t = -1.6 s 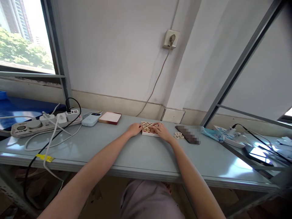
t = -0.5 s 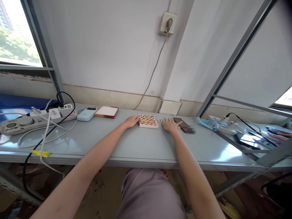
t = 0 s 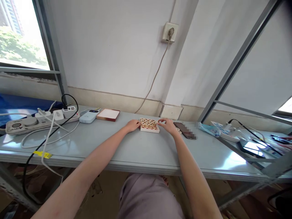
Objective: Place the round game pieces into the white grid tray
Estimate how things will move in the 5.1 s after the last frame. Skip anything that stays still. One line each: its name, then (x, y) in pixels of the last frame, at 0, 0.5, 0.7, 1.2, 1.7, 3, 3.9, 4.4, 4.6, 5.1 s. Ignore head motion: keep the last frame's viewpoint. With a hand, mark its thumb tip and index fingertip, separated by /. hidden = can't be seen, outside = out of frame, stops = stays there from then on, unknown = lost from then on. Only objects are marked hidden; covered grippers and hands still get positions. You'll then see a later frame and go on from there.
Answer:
round wooden game piece: hidden hidden hidden hidden hidden hidden (161, 125) (160, 122) (150, 124) (146, 123)
right hand: (158, 123)/(159, 122) (156, 126)/(155, 124) (157, 126)/(158, 124) (161, 124)/(161, 123) (161, 122)/(160, 124) (167, 125)/(170, 124) (163, 126)/(163, 126) (159, 122)/(161, 121) (149, 124)/(149, 123) (147, 124)/(146, 123)

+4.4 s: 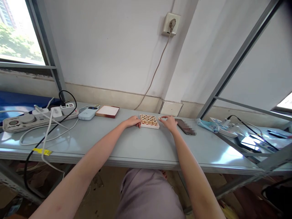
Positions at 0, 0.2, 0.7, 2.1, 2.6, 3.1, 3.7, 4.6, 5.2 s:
round wooden game piece: (160, 119) (150, 121) (146, 120) hidden hidden hidden hidden hidden hidden
round wooden game piece: hidden hidden hidden (161, 121) (160, 122) (157, 118) (153, 122) hidden hidden
right hand: (159, 119)/(161, 118) (149, 122)/(149, 120) (147, 121)/(146, 120) (161, 122)/(160, 119) (163, 125)/(159, 122) (157, 120)/(157, 118) (152, 122)/(152, 124) (160, 123)/(160, 121) (162, 121)/(161, 121)

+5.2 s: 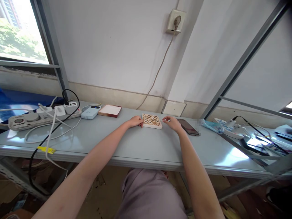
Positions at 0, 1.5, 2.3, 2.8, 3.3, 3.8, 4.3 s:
round wooden game piece: (164, 120) (156, 121) (157, 121) hidden hidden hidden hidden
round wooden game piece: hidden hidden hidden hidden hidden (166, 127) (161, 122)
right hand: (165, 120)/(164, 120) (155, 124)/(155, 122) (156, 123)/(156, 121) (156, 119)/(155, 120) (152, 122)/(150, 123) (166, 129)/(167, 127) (160, 124)/(160, 123)

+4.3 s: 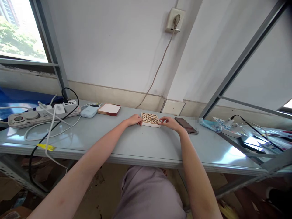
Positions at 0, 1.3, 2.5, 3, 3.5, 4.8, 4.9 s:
red and yellow printed box lid: (109, 109) (109, 109) (138, 97) (157, 108) (150, 107) (151, 118) (151, 118)
left hand: (142, 120)/(141, 126) (143, 120)/(141, 126) (137, 105)/(139, 103) (146, 114)/(148, 112) (139, 104)/(141, 104) (149, 114)/(143, 108) (149, 115)/(142, 108)
right hand: (158, 123)/(159, 122) (161, 121)/(161, 123) (160, 115)/(158, 111) (156, 117)/(160, 104) (158, 114)/(157, 108) unknown

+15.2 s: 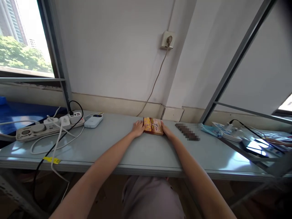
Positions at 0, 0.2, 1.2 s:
red and yellow printed box lid: (153, 126) (156, 118) (118, 121)
left hand: (147, 125)/(145, 122) (150, 122)/(145, 112) (137, 123)/(136, 119)
right hand: (161, 121)/(155, 123) (167, 116)/(164, 110) (157, 123)/(156, 122)

